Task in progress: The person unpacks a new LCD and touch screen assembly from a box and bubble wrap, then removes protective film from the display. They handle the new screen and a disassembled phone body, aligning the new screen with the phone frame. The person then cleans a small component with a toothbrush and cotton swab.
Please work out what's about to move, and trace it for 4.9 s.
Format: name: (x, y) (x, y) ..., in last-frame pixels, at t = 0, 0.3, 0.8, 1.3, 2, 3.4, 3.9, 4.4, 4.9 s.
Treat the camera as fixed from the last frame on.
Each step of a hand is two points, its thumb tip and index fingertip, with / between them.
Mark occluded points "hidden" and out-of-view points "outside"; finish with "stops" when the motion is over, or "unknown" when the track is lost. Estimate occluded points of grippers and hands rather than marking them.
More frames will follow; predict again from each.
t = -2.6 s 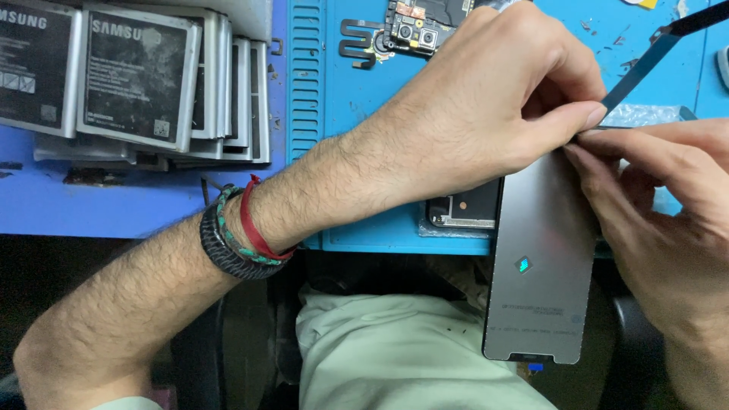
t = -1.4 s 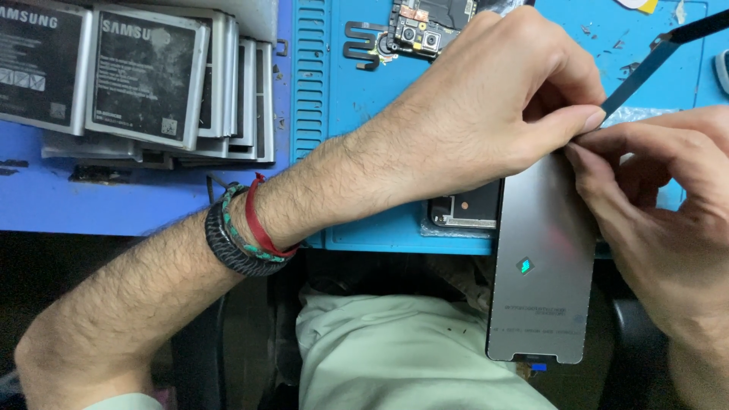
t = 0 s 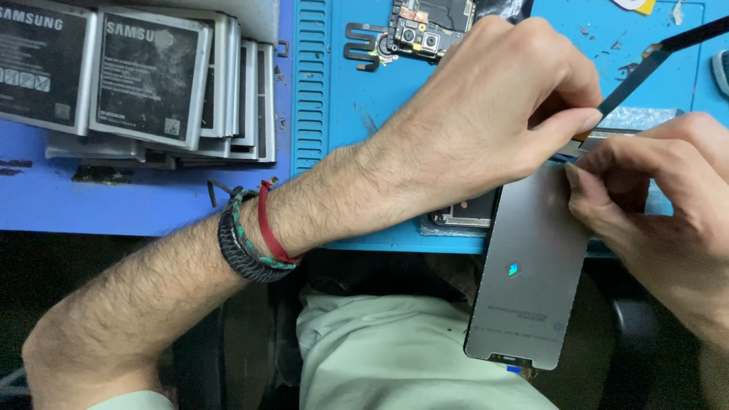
LCD screen assembly with flex cable: (532, 257) (528, 253) (534, 240) (534, 246) (552, 251) (560, 255) (601, 217) (700, 125) outside
small blue tape strip: (568, 166) (571, 180) (582, 199) (577, 189) (599, 197) hidden hidden hidden hidden
left hand: (591, 116)/(556, 134) (591, 116)/(562, 128) (595, 106)/(564, 132) (600, 111)/(578, 133) (556, 209)/(613, 70) (562, 210)/(624, 73) (658, 183)/outside outside unknown
right hand: (575, 171)/(586, 166) (583, 190)/(598, 178) (574, 217)/(599, 234) (583, 214)/(587, 208) (617, 211)/(623, 205) (561, 312)/(522, 294) (579, 286)/(563, 247) (712, 131)/outside outside

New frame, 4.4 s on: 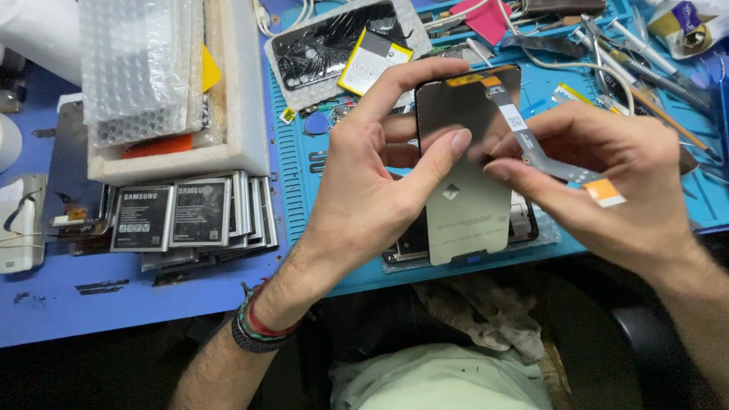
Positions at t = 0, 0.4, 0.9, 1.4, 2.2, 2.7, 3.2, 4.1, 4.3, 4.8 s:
LCD screen assembly with flex cable: (468, 166) (486, 92) (455, 95) (446, 95) (453, 82) (455, 80) (457, 80) stops
left hand: (464, 133)/(461, 68) (470, 24)/(419, 59) (445, 41)/(433, 52) (439, 44)/(430, 64) (449, 57)/(447, 5) (457, 54)/(449, 11) (465, 65)/(450, 14) (449, 91)/(454, 38) (446, 101)/(456, 51) (445, 106)/(456, 62)
right hand: (498, 164)/(508, 141) (613, 26)/(544, 29) (494, 35)/(479, 31) (464, 47)/(472, 41) (467, 16)/(458, 27) (463, 43)/(458, 41) (463, 56)/(458, 60) (465, 72)/(464, 80) (465, 74)/(462, 81) (463, 79)/(460, 86)

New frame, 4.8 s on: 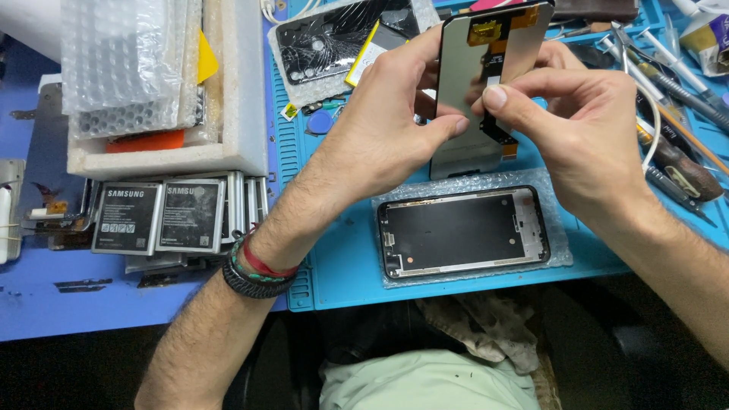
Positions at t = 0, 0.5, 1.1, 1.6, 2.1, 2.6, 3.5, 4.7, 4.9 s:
left hand: (464, 119)/(482, 73) (498, 51)/(502, 4) (509, 7)/(527, 8) (532, 15)/(526, 17) outside/(478, 11) (509, 14)/(501, 24) outside/(490, 12) (493, 15)/outside (530, 6)/(509, 22)

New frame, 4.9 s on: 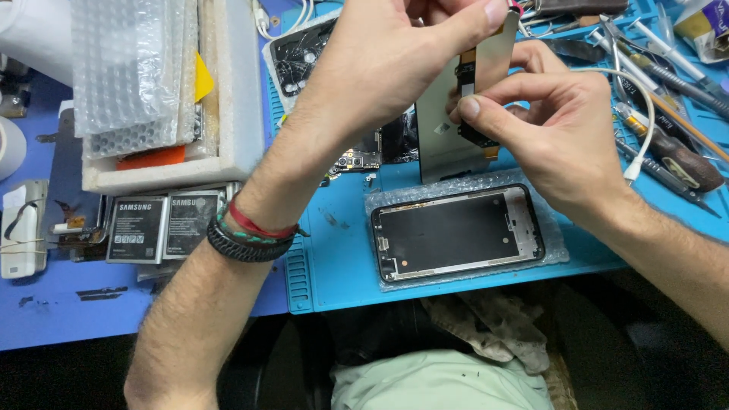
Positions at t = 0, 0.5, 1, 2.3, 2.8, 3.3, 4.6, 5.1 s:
LCD screen assembly with flex cable: (459, 99) (460, 99) (461, 101) (461, 106) (461, 111) (461, 109) (465, 114) (465, 107)
left hand: (494, 9)/(477, 25) (509, 8)/(489, 26) (488, 3)/(437, 19) (488, 41)/(491, 34) (495, 37)/(497, 30) (483, 32)/(482, 29) (476, 40)/(476, 47) (456, 57)/(473, 16)
right hand: (462, 105)/(464, 102) (462, 105)/(462, 101) (460, 101)/(459, 101) (522, 61)/(514, 94) (500, 28)/(518, 25) (494, 24)/(514, 14) (497, 27)/(511, 28) (489, 37)/(497, 12)

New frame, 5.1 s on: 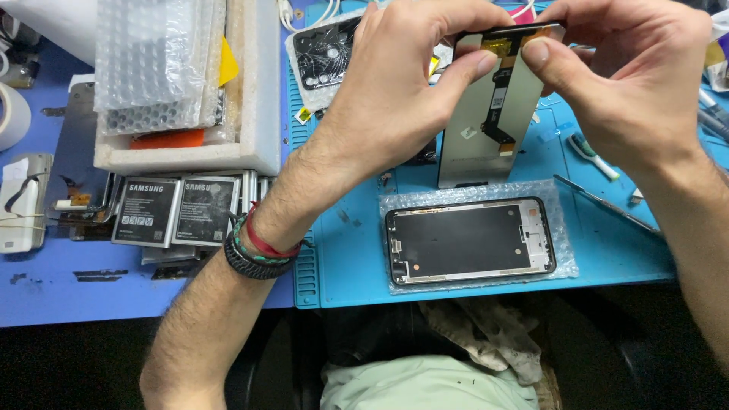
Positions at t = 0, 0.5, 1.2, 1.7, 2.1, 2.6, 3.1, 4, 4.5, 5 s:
LCD screen assembly with flex cable: (493, 110) (473, 74) (469, 72) (497, 133) (500, 166) (509, 163) (508, 164) (522, 77) (518, 79) (514, 81)
left hand: (493, 59)/(516, 20) (447, 27)/(453, 0) (428, 27)/(419, 8) (476, 79)/(484, 45) (489, 102)/(509, 54) (490, 96)/(510, 60) (489, 98)/(508, 59) (479, 75)/(480, 105) (479, 73)/(468, 110) (475, 69)/(463, 108)
right hand: (522, 44)/(532, 21) (561, 50)/(529, 28) (525, 88)/(513, 70) (491, 110)/(498, 75) (507, 93)/(519, 73) (508, 87)/(520, 63) (507, 86)/(520, 65) (551, 40)/(546, 34) (547, 44)/(540, 38) (546, 45)/(540, 36)

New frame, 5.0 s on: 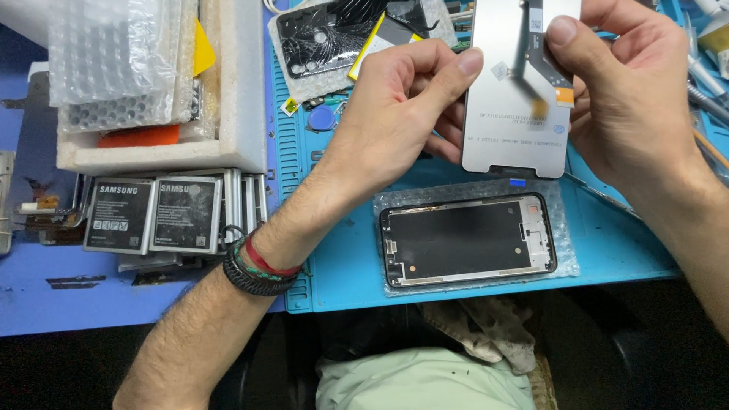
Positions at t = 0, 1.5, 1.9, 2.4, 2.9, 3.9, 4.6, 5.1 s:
LCD screen assembly with flex cable: (521, 72) (529, 30) (564, 0) (629, 112) (667, 179) (647, 193) (579, 121) (558, 134)
left hand: (479, 59)/(465, 102) (474, 50)/(461, 72) (463, 13)/outside unknown
right hand: (556, 31)/(548, 20) (566, 31)/(577, 16) outside unknown

